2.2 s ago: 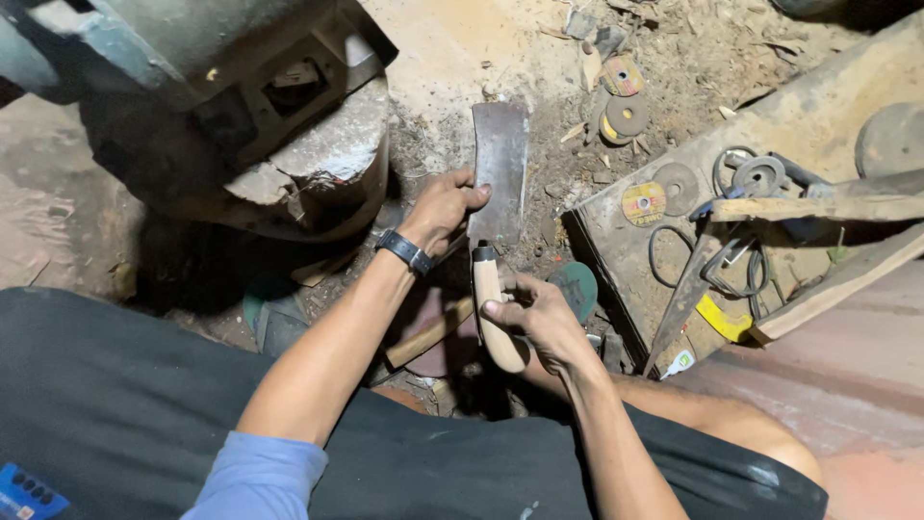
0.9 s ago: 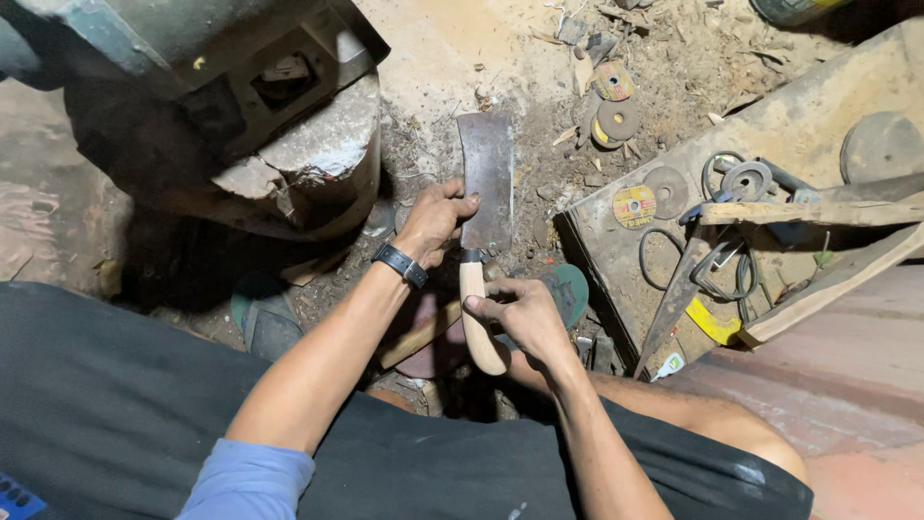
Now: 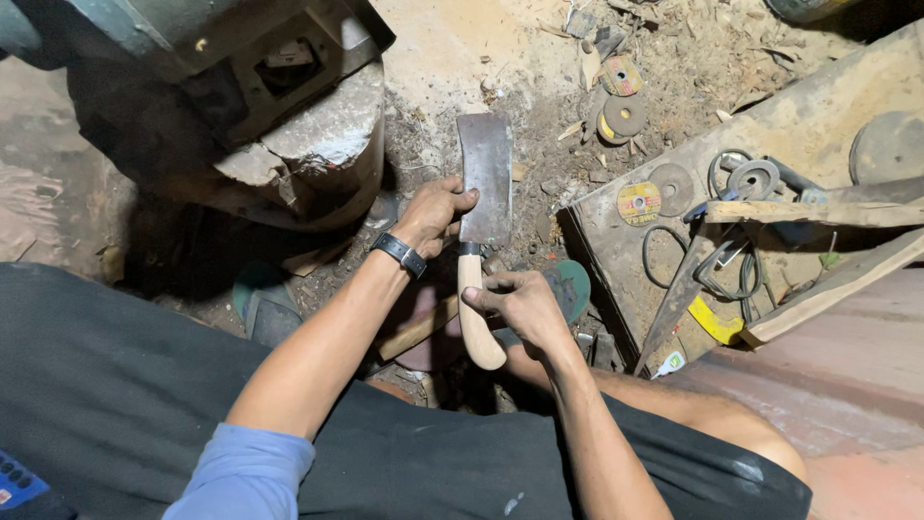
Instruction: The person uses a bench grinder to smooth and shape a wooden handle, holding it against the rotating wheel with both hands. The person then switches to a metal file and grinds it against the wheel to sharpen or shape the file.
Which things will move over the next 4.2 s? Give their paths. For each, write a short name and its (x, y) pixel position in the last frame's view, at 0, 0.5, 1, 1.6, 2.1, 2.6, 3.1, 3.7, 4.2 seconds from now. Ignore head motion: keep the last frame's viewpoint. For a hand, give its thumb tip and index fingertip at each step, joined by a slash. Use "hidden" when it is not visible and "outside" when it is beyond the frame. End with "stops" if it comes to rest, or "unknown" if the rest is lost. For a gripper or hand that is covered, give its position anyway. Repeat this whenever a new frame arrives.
steel cleaver blade: (485, 178) (486, 180) (467, 197) (631, 183) (639, 208) (619, 204) stops
curved pale wooden handle: (475, 309) (478, 309) (494, 300) (621, 238) (603, 251) (582, 267) (554, 288) stops
bench grinder: (173, 29) (173, 29) (173, 29) (173, 29) (173, 29) (173, 29) outside outside outside
wooden-handled hammer: (422, 328) (422, 328) (422, 328) (422, 328) (422, 328) (422, 328) (422, 328) (422, 328) (455, 305)
left hand: (474, 194)/(482, 191) (476, 193)/(482, 194) (456, 208)/(458, 209) (611, 217)/(615, 211) (401, 272)/(406, 273) (145, 151)/(127, 165) (51, 105)/outside (138, 232)/(101, 237) (425, 339)/(431, 313)
right hand: (470, 295)/(473, 293) (469, 292)/(472, 296) (493, 277)/(485, 281) (601, 254)/(626, 250) (612, 270)/(660, 255) (433, 75)/(441, 71) (380, 72)/(364, 50) (460, 200)/(465, 190) (578, 354)/(579, 301)

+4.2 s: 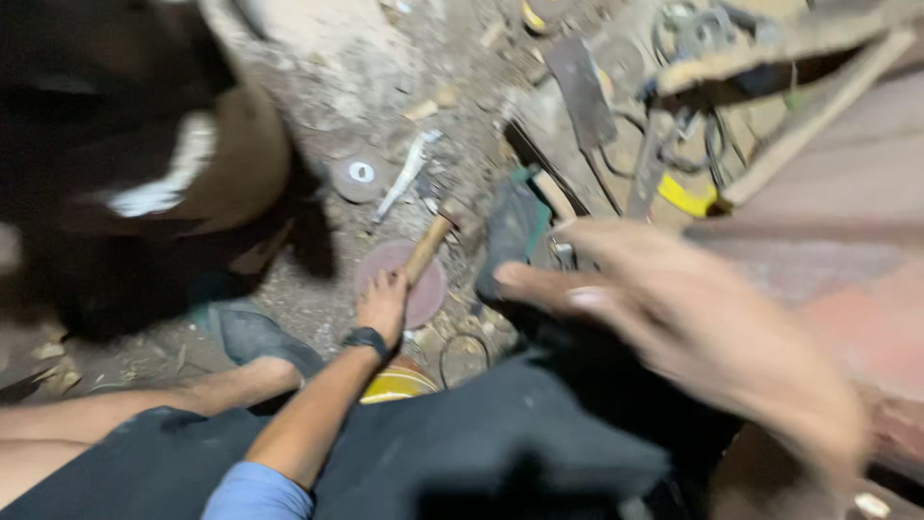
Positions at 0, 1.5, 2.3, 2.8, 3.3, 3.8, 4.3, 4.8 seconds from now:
wooden-handled hammer: (424, 253) (417, 250) hidden hidden (402, 229) stops
dark rectangular wood block: hidden hidden (426, 85) (362, 63) (361, 41) (335, 56) (328, 54) (327, 21)
left hand: (403, 295)/(401, 267) (392, 291)/(383, 267) (379, 268)/(388, 233) (344, 166)/(381, 136) (388, 146)/(379, 90) (383, 153)/(331, 92) (363, 163)/(371, 162) (372, 118)/(378, 95)
right hand: (580, 295)/(568, 229) (513, 273)/(538, 255) (444, 103)/outside (391, 65)/outside (375, 10)/outside (357, 19)/outside (369, 41)/outside outside

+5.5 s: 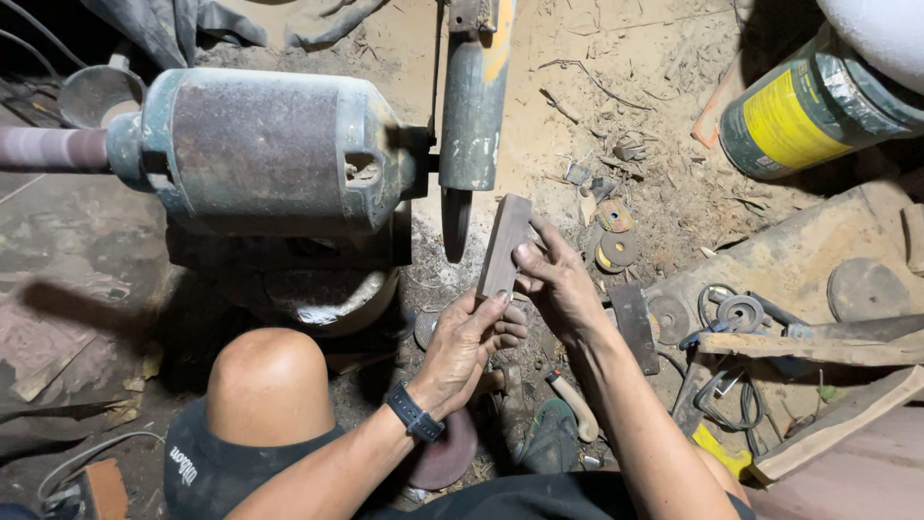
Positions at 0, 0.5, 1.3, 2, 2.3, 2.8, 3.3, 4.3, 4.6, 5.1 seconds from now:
dark rectangular wood block: (504, 250) (478, 258) (496, 309) (496, 310) (504, 308) (509, 312) (509, 302) (493, 256) (483, 272) (485, 284)
left hand: (499, 297)/(509, 301) (492, 315)/(487, 294) (488, 331)/(490, 304) (493, 339)/(487, 299) (473, 307)/(494, 310) (494, 317)/(489, 301) (486, 301)/(513, 298) (501, 304)/(504, 313) (496, 317)/(497, 333) (508, 328)/(509, 358)
right hand: (518, 252)/(521, 213) (489, 258)/(494, 212) (515, 337)/(510, 292) (511, 332)/(516, 293) (513, 329)/(518, 297) (520, 303)/(521, 270) (524, 274)/(518, 277) (503, 263)/(512, 215) (492, 271)/(501, 224) (494, 274)/(486, 241)

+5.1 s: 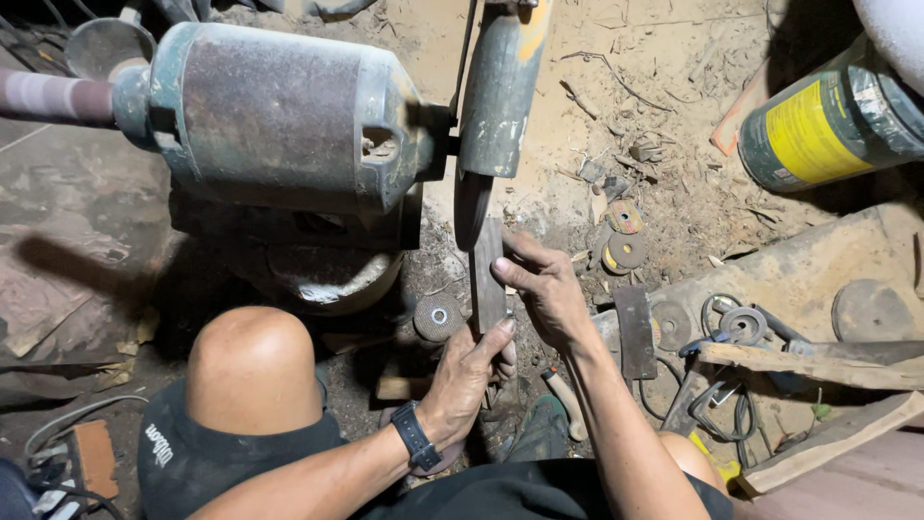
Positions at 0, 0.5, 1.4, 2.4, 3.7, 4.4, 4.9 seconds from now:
dark rectangular wood block: (487, 277) (486, 264) (516, 291) (485, 246) (493, 256) (514, 294) (534, 319)
left hand: (508, 324)/(507, 354) (506, 309)/(508, 333) (515, 334)/(512, 308) (488, 289)/(496, 289) (495, 296)/(505, 289) (526, 335)/(515, 325) (526, 366)/(506, 345)
right hand: (497, 268)/(490, 233) (494, 255)/(488, 224) (530, 291)/(535, 247) (493, 240)/(490, 205) (500, 252)/(502, 217) (532, 287)/(527, 247) (561, 321)/(553, 270)

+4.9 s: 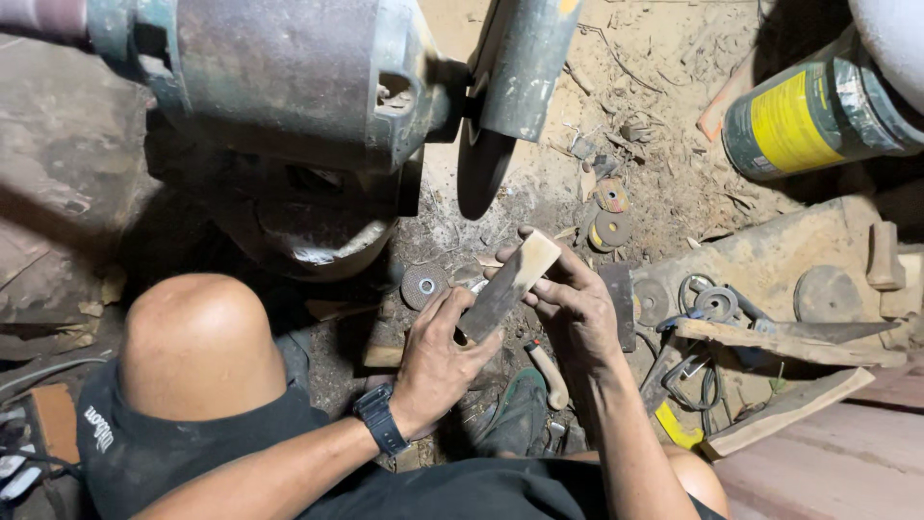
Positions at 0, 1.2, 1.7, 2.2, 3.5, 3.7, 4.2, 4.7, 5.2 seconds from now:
dark rectangular wood block: (508, 285) (497, 279) (513, 258) (529, 245) (484, 284) (477, 277) (475, 271) (475, 271) (478, 280)
left hand: (498, 332)/(479, 310) (470, 280)/(462, 266) (484, 306)/(490, 299) (513, 297)/(519, 282) (481, 275)/(483, 257) (480, 268)/(481, 249) (476, 257)/(479, 246) (476, 255)/(480, 245) (457, 259)/(467, 295)
right hand: (537, 286)/(529, 234) (535, 287)/(526, 275) (519, 289)/(510, 272) (535, 267)/(528, 251) (499, 277)/(494, 261) (502, 268)/(489, 252) (499, 255)/(491, 237) (497, 251)/(485, 232) (500, 267)/(494, 240)

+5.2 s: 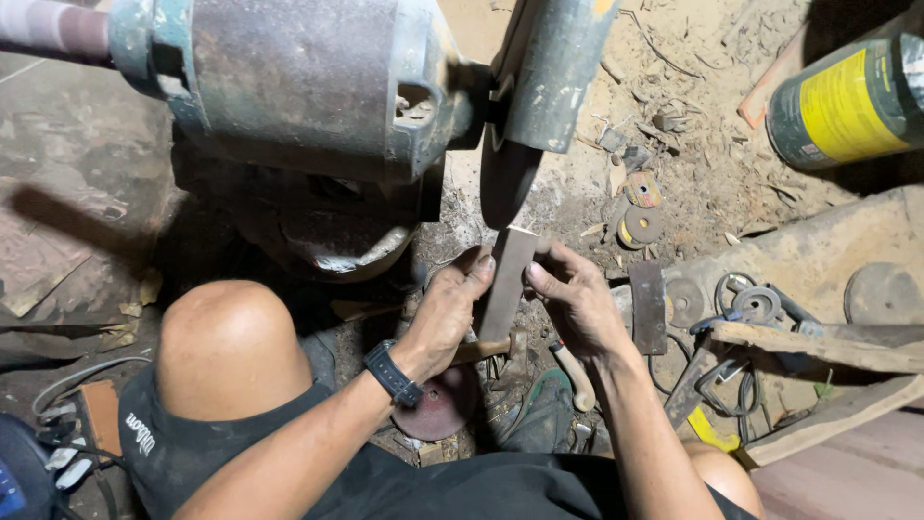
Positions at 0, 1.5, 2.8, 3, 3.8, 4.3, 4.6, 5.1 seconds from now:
dark rectangular wood block: (505, 285) (500, 273) (503, 266) (505, 266) (504, 260) stops
left hand: (484, 264)/(494, 299) (500, 254)/(495, 303) (494, 247)/(530, 261) (494, 246)/(530, 256) (513, 261)/(518, 276) (506, 254)/(517, 276) (501, 248)/(516, 257) (501, 247)/(503, 294)
right hand: (528, 272)/(521, 244) (515, 258)/(516, 229) stops

